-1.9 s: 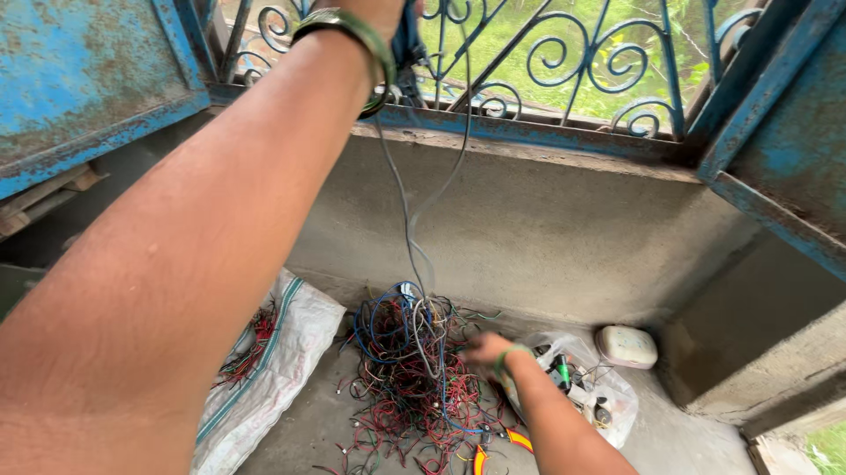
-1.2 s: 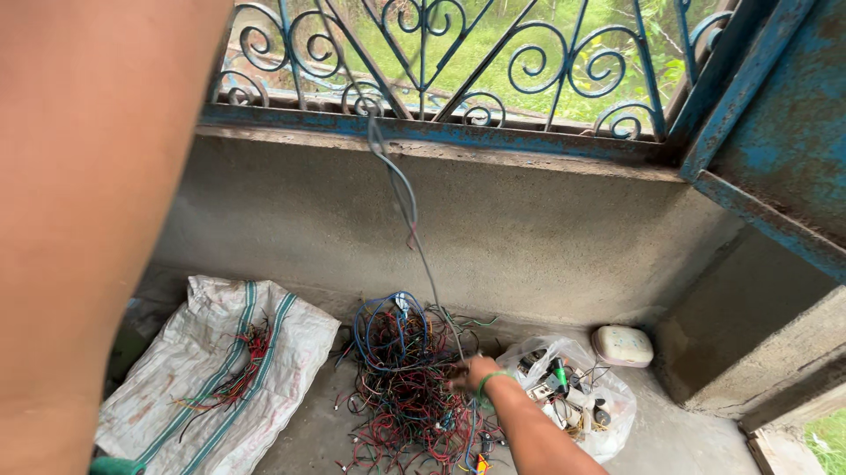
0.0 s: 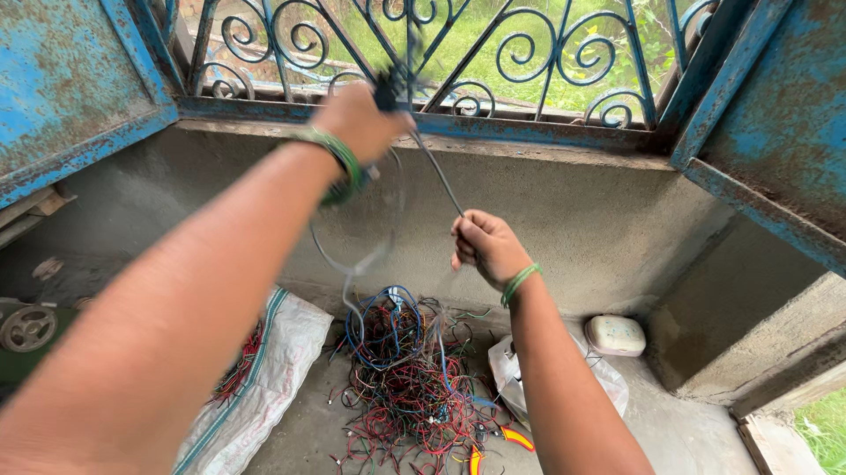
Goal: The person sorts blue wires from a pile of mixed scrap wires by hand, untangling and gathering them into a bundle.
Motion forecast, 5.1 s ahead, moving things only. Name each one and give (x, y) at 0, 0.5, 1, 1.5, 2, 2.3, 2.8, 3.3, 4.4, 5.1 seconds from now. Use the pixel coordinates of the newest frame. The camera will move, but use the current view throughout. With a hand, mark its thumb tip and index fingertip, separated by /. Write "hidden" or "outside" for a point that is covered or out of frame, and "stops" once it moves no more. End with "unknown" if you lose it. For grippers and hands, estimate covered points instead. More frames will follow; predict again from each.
bundle of blue and grey wires: (391, 90) (286, 34) (291, 53) (282, 87) (273, 48) (267, 19) (394, 209) (332, 249) (355, 246) (354, 276)
left hand: (406, 125)/(386, 132) (322, 22)/(302, 30) (284, 3)/(277, 2) (265, 14)/(262, 16) (248, 31)/(231, 20) (283, 40)/(252, 29) (413, 222)/(400, 232) (351, 250)/(346, 259) (372, 225)/(374, 232) (373, 283)/(379, 284)
right hand: (460, 223)/(458, 234) (462, 296)/(455, 301) (464, 320)/(463, 318) (464, 293)/(462, 288) (484, 367)/(483, 359) (450, 294)/(449, 296) (500, 225)/(490, 224) (520, 195)/(503, 193) (386, 280)/(393, 288) (412, 273)/(414, 277)

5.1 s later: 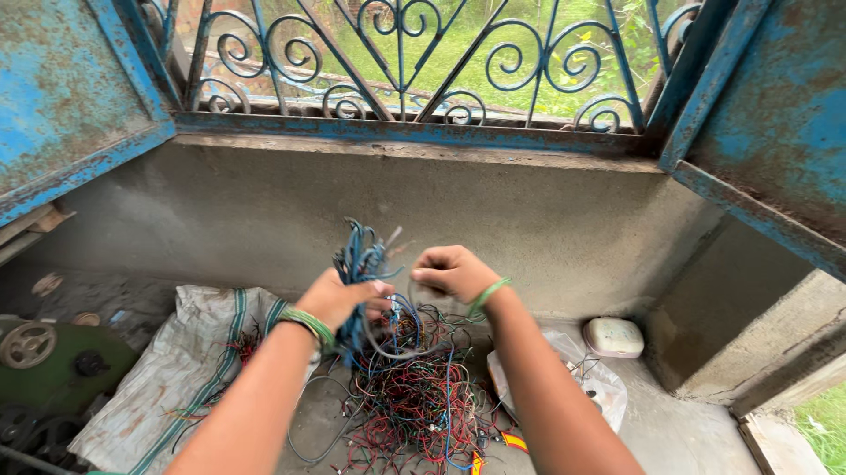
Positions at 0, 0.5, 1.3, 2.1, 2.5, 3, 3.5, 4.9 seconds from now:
bundle of blue and grey wires: (357, 280) (380, 306) (357, 287) (372, 279) (294, 234) (211, 175) (369, 283) (353, 271)
left hand: (376, 286)/(382, 286) (389, 286)/(400, 300) (376, 273)/(374, 287) (393, 275)/(395, 276) (307, 210)/(316, 227) (236, 150)/(239, 169) (389, 287)/(394, 278) (369, 257)/(368, 258)
right hand: (415, 276)/(417, 280) (398, 259)/(405, 260) (420, 264)/(414, 268) (394, 267)/(393, 270) (407, 319)/(400, 317) (444, 297)/(442, 300) (429, 247)/(427, 253) (386, 289)/(375, 261)

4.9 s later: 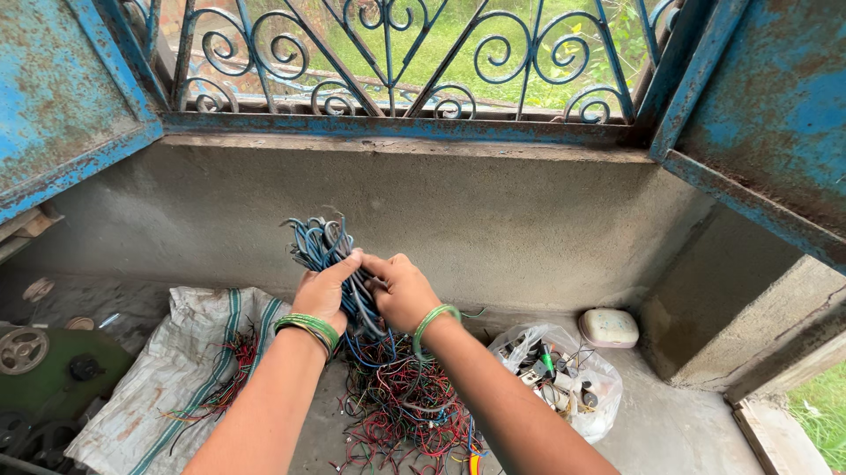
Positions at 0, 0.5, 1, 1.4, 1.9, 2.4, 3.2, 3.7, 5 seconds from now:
bundle of blue and grey wires: (337, 268) (203, 221) (331, 269) (339, 271) (347, 274) (364, 270) (332, 266) (355, 283) (382, 291)
left hand: (353, 253)/(352, 254) (213, 192)/(219, 204) (357, 278)/(352, 270) (364, 268)/(357, 254) (370, 269)/(370, 262) (391, 275)/(388, 257) (355, 263)/(351, 265) (377, 272)/(376, 271) (400, 302)/(397, 304)
right hand: (372, 285)/(360, 256) (410, 315)/(407, 314) (410, 267)/(401, 265) (399, 269)/(394, 266) (389, 248)/(378, 242) (396, 243)/(373, 229) (408, 274)/(408, 275) (394, 299)/(383, 242) (396, 270)/(380, 266)

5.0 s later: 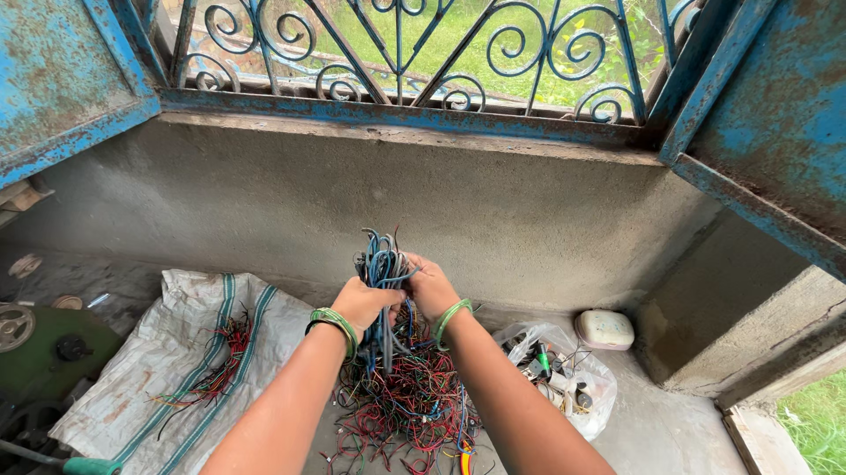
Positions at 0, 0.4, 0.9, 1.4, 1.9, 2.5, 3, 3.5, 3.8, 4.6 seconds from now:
bundle of blue and grey wires: (382, 284) (371, 289) (373, 306) (381, 326) (369, 315) (360, 282) (365, 253) (325, 229) (328, 231) (332, 244)
long blue wire: (384, 327) (384, 327) (384, 327) (384, 327) (440, 356) (405, 288) (422, 246) (395, 215) (386, 206) (353, 382)
left hand: (400, 296)/(398, 298) (391, 296)/(393, 290) (388, 319)/(386, 325) (399, 330)/(395, 340) (390, 312)/(383, 324) (375, 280)/(380, 272) (387, 255)/(385, 249) (345, 220)/(345, 223) (352, 220)/(347, 220) (361, 241)/(357, 234)
right hand: (398, 263)/(381, 259) (392, 271)/(390, 269) (408, 283)/(404, 274) (455, 357)/(474, 362) (450, 318)/(451, 321) (429, 269)/(418, 252) (463, 219)/(484, 212) (485, 175)/(490, 195) (446, 200)/(428, 223) (382, 269)/(381, 223)

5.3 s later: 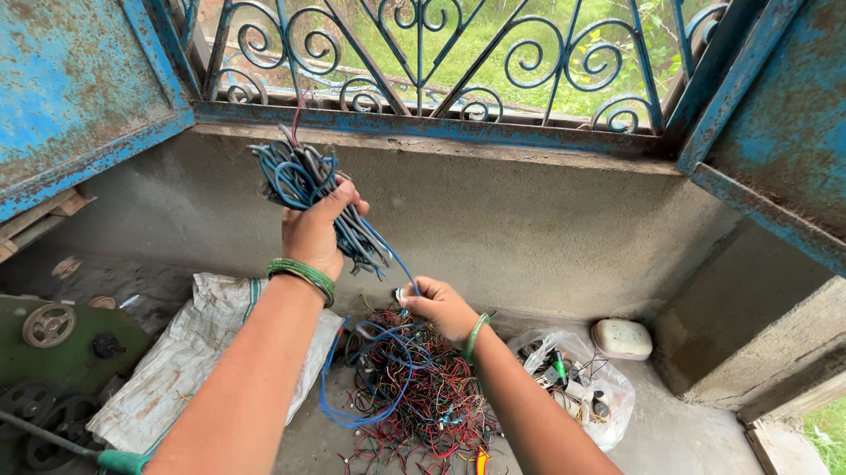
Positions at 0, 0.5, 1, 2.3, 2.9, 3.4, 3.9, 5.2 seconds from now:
bundle of blue and grey wires: (319, 201) (325, 219) (343, 269) (398, 327) (383, 282) (380, 272) (359, 261) (366, 269)
long blue wire: (373, 363) (387, 339) (409, 283) (419, 304) (402, 291) (390, 278) (385, 274) (400, 229)
left hand: (348, 188)/(342, 187) (346, 206)/(345, 209) (364, 254)/(362, 259) (415, 330)/(417, 324) (404, 279)/(402, 264) (401, 270)/(404, 260) (378, 249)/(378, 243) (388, 267)/(390, 262)
right hand: (403, 302)/(404, 302) (457, 262)/(443, 253) (442, 246)/(431, 247) (440, 258)/(449, 219) (429, 241)/(402, 253) (427, 244)/(395, 238) (417, 286)/(396, 324) (392, 293)/(371, 278)

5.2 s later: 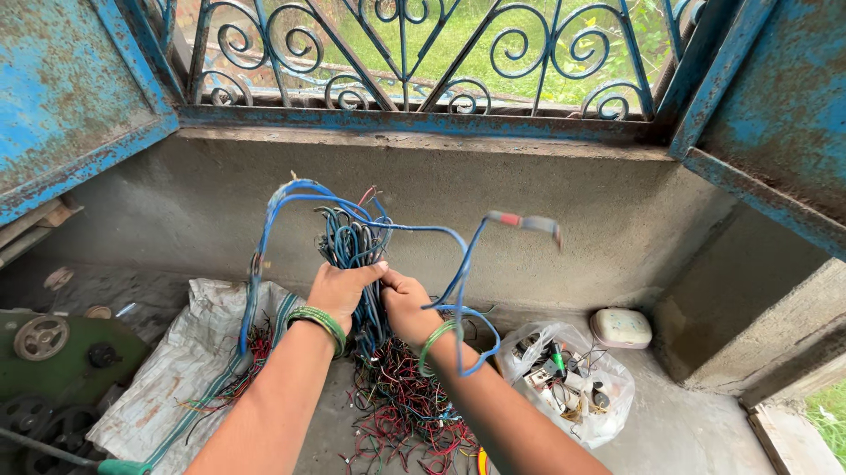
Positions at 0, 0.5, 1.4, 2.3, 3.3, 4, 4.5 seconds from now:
bundle of blue and grey wires: (357, 268) (345, 272) (328, 267) (311, 273) (348, 273) (295, 268) (305, 273)
long blue wire: (390, 227) (421, 239) (409, 298) (382, 296) (369, 284) (346, 278) (351, 309)
left hand: (379, 266)/(381, 261) (364, 273)/(349, 272) (357, 260)/(352, 256) (333, 276)/(319, 267) (378, 285)/(374, 262) (324, 267)/(305, 256) (334, 275)/(324, 266)
right hand: (385, 291)/(364, 277) (377, 327)/(382, 322) (373, 301)/(361, 257) (401, 240)/(387, 241) (380, 258)/(351, 261) (384, 288)/(376, 318) (376, 299)/(385, 287)

